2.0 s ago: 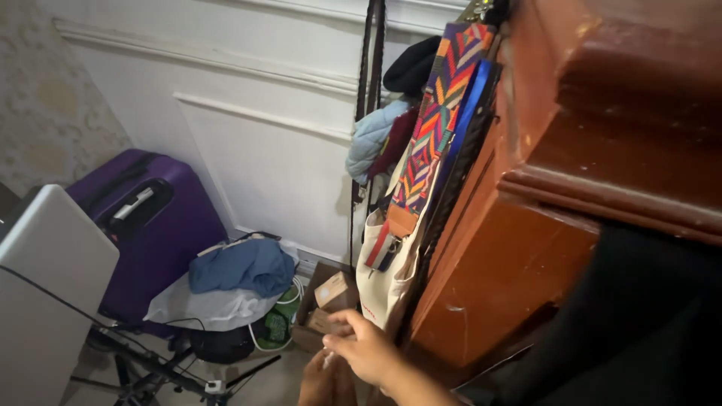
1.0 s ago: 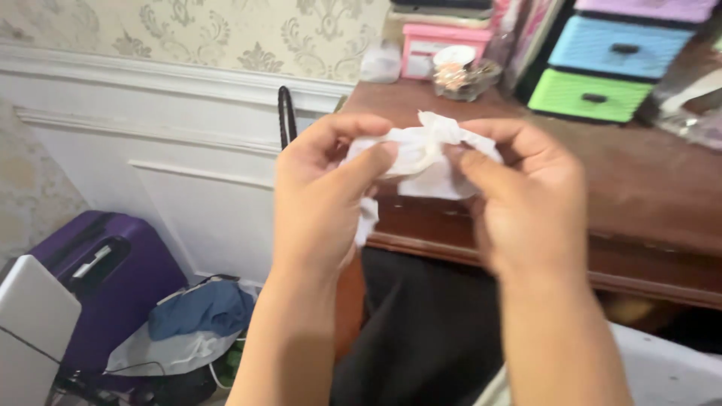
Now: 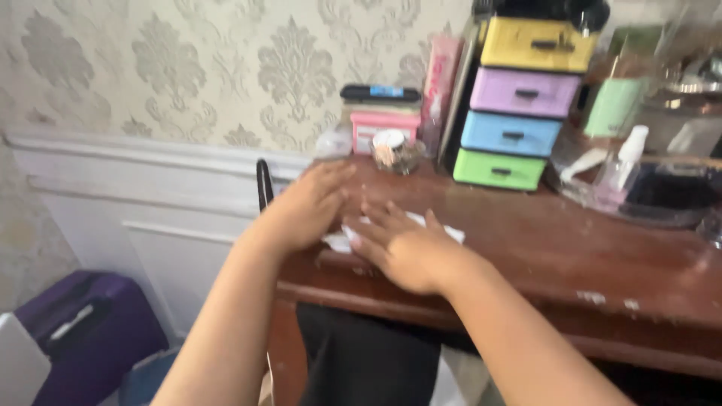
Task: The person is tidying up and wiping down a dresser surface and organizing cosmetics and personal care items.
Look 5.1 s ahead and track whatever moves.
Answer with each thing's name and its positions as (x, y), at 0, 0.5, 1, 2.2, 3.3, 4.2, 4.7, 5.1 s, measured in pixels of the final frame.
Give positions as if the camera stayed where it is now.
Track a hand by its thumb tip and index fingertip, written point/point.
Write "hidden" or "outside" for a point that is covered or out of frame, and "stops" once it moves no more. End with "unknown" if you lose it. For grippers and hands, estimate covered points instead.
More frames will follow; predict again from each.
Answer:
white wet wipe: (397, 233) (329, 198) (604, 245) (681, 239) (523, 199) (406, 218) (416, 187) (405, 182)
small glass bowl of trinkets: (397, 153) (397, 153) (397, 153) (397, 153) (397, 153) (404, 148) (394, 142) (368, 114)
left hand: (343, 197)/(354, 172) (230, 154)/(259, 130) (307, 185)/(306, 160) (298, 203)/(292, 166) (478, 217)/(460, 187) (416, 152)/(379, 111) (422, 151)/(364, 110) (394, 130)/(329, 64)
right hand: (362, 243)/(355, 213) (275, 222)/(286, 185) (553, 247)/(592, 237) (653, 260)/(645, 237) (483, 216)/(474, 219) (413, 210)/(394, 189) (398, 192)/(402, 169) (370, 200)/(360, 181)

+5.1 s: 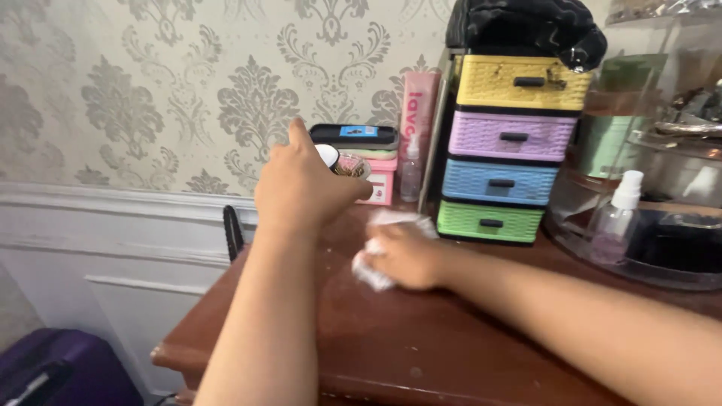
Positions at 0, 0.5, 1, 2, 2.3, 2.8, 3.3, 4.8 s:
white wet wipe: (386, 246) (372, 239) (403, 220) (335, 255) (344, 230) (304, 267) (360, 253) (357, 243)
small glass bowl of trinkets: (342, 169) (333, 174) (344, 178) (346, 175) (328, 170) (321, 162) (314, 162) (333, 201)
left hand: (365, 197)/(288, 123) (352, 196)/(276, 121) (360, 200)/(290, 127) (366, 200)/(299, 138) (352, 188)/(281, 126) (349, 186)/(265, 119) (339, 184)/(251, 117) (353, 217)/(302, 168)
right hand: (344, 272)/(336, 244) (347, 253)/(350, 230) (380, 226)/(402, 226) (312, 254)/(325, 244) (326, 245)/(325, 238) (303, 255)/(295, 233) (344, 235)/(344, 230) (331, 230)/(354, 223)

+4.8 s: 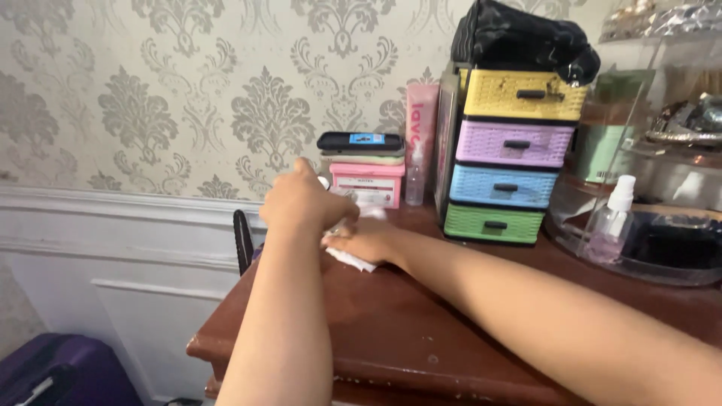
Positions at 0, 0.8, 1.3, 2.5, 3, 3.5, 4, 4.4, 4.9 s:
white wet wipe: (355, 248) (410, 234) (428, 312) (442, 263) (531, 275) (668, 327) outside outside outside
small glass bowl of trinkets: (334, 208) (377, 222) (361, 200) (378, 216) stops
left hand: (354, 222)/(304, 176) (400, 235)/(346, 192) (385, 224)/(341, 169) (405, 158)/(394, 144) (407, 158)/(395, 144) (432, 190)/(419, 175) (489, 219)/(474, 202) (717, 294)/(691, 274) outside
right hand: (331, 235)/(352, 229) (394, 234)/(403, 228) (395, 323)/(406, 266) (431, 270)/(426, 238) (509, 260)/(534, 252) (644, 329)/(618, 278) outside outside outside

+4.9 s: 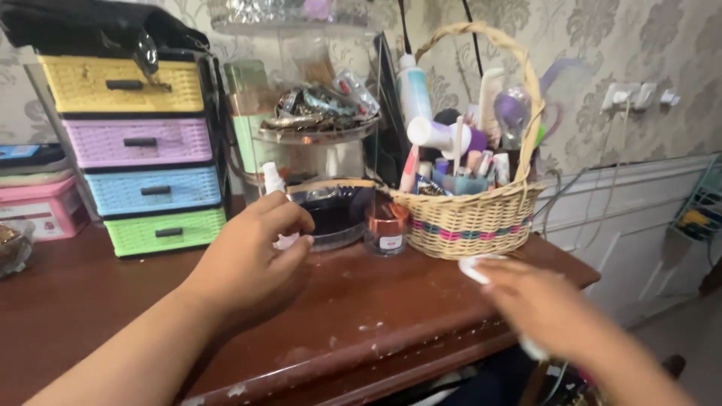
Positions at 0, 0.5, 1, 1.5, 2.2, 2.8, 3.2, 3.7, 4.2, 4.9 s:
white wet wipe: (491, 276) (487, 265) (527, 244) (592, 165) (526, 212) (473, 249) (556, 214) (452, 279) (451, 257) (419, 262)
glass jar with copper lid: (387, 227) (387, 227) (387, 227) (387, 227) (387, 227) (387, 227) (387, 227) (387, 227) (387, 227) (343, 256)
left hand: (304, 241)/(303, 233) (275, 232)/(273, 222) (283, 232)/(279, 222) (304, 273)/(300, 249) (496, 200)/(504, 168) (503, 197)/(510, 176) (504, 188)/(510, 175) (509, 185)/(503, 161) (384, 229)/(393, 212) (383, 232)/(376, 202)
right hand: (481, 289)/(469, 263) (493, 269)/(480, 259) (512, 249)/(516, 246) (574, 132)/(568, 137) (516, 244)/(495, 220) (495, 293)/(469, 270) (565, 236)/(549, 231) (454, 323)/(440, 293) (434, 301)/(436, 269) (453, 296)/(423, 283)

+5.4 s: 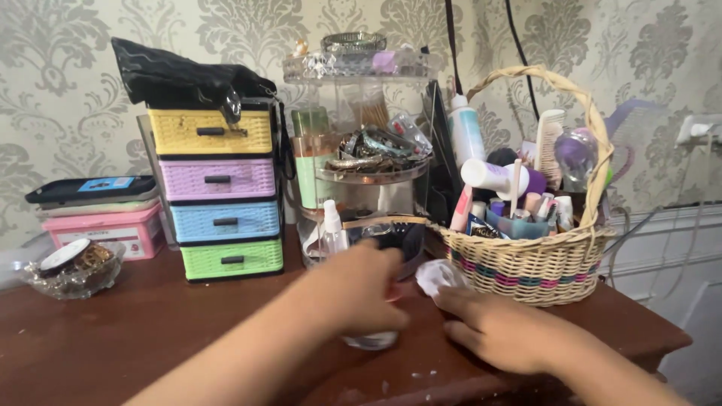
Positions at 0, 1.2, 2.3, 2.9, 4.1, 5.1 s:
white wet wipe: (443, 280) (432, 278) hidden (426, 257) (426, 253) (405, 272)
glass jar with copper lid: (373, 320) (273, 288) (276, 284) (279, 284) (271, 282) (271, 282)
left hand: (403, 320)/(390, 278) (286, 285)/(279, 252) (287, 285)/(280, 258) (304, 293)/(286, 248) (391, 218)/(382, 197) (374, 252)/(377, 231)
right hand: (451, 325)/(433, 296) (416, 311)/(405, 294) (345, 261)/(348, 265) (413, 301)/(421, 296) (425, 283)/(428, 287) (393, 296)/(401, 281)

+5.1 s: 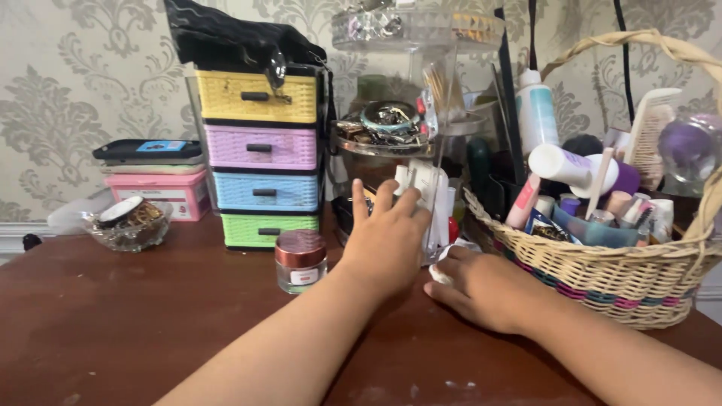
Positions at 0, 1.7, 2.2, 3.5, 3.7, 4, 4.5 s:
white wet wipe: (446, 266) (357, 324) (444, 283) (555, 330) (461, 340) (395, 305) (457, 225)
glass jar with copper lid: (300, 262) hidden (308, 264) (336, 284) (365, 282) (373, 287) (428, 211)
clear rotating cosmetics organizer: (408, 147) (427, 141) stops
left hand: (412, 240)/(419, 217) (355, 212)/(359, 208) (318, 279)/(315, 251) (336, 295)/(346, 257) (353, 294)/(372, 249) (368, 285)/(405, 220) (436, 213)/(431, 170)
right hand: (429, 291)/(440, 275) outside/(401, 378) (425, 351)/(437, 285) (546, 365)/(535, 352) (473, 351)/(458, 337) (395, 265)/(380, 256) (474, 209)/(455, 171)

